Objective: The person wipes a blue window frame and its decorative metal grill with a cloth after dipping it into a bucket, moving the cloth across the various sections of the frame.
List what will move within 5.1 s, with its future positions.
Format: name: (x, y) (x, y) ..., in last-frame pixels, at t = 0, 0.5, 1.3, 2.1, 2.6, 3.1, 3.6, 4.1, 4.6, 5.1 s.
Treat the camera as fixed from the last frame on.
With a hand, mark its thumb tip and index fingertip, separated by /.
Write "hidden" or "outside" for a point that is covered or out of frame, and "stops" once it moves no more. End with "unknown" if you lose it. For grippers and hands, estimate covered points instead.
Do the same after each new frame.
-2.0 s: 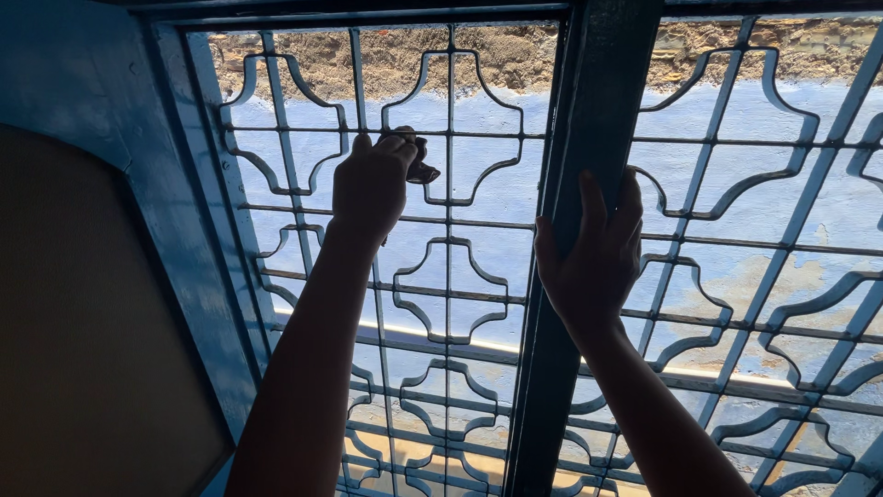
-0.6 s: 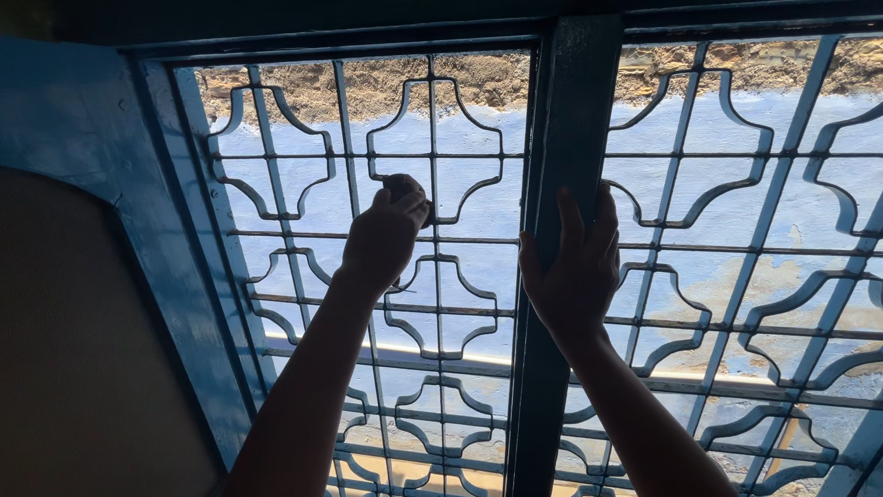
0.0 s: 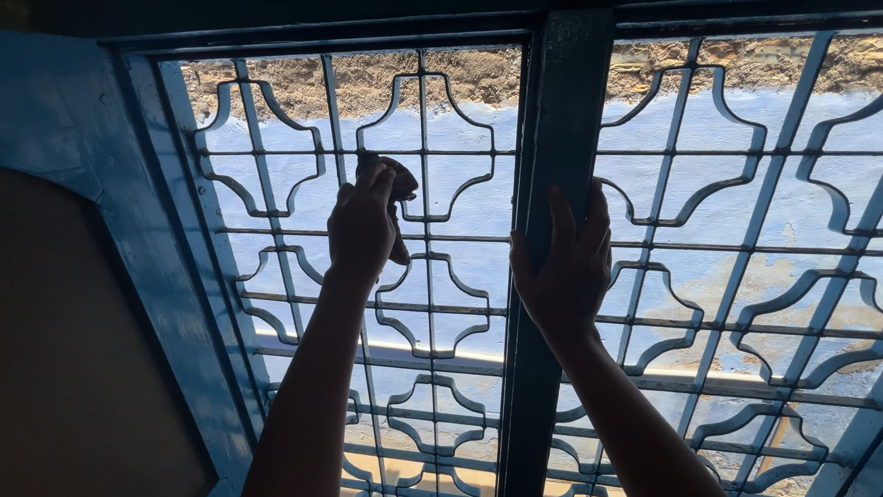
dark cleaning cloth: (390, 188) (399, 202) (454, 224) (491, 194) (470, 222) (441, 254) (384, 255) (241, 171) (293, 132) (311, 148)
left hand: (380, 208)/(388, 174) (416, 233)/(415, 207) (449, 228)/(446, 204) (507, 213)/(511, 189) (467, 239)/(470, 207) (430, 259)/(444, 230) (362, 248)/(374, 221) (203, 167)/(199, 150) (286, 121)/(285, 88) (301, 160)/(322, 130)

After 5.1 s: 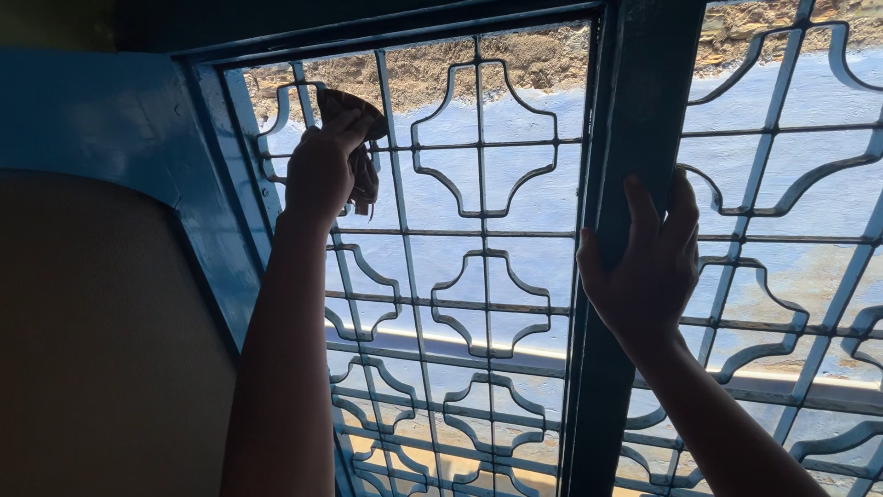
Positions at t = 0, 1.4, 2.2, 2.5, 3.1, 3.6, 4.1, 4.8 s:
dark cleaning cloth: (356, 135) (333, 124) (317, 123) (303, 117) (296, 164) (301, 163) (322, 186) (316, 176)
left hand: (347, 148)/(367, 117) (316, 121)/(307, 84) (286, 96)/(291, 78) (278, 99)/(291, 77) (265, 140)/(267, 130) (280, 158)/(280, 141) (297, 176)/(305, 142) (299, 168)/(303, 141)

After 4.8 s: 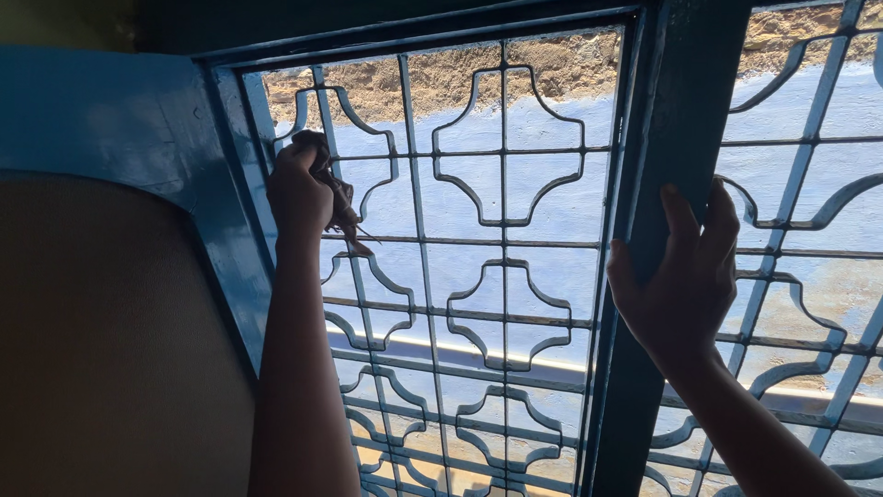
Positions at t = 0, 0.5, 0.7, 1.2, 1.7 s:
dark cleaning cloth: (328, 182) (346, 145) (391, 174) (356, 127) (378, 119)
left hand: (312, 175)/(316, 148) (359, 183)/(352, 154) (376, 176)/(379, 141) (341, 122)/(343, 95) (392, 154)/(397, 132)

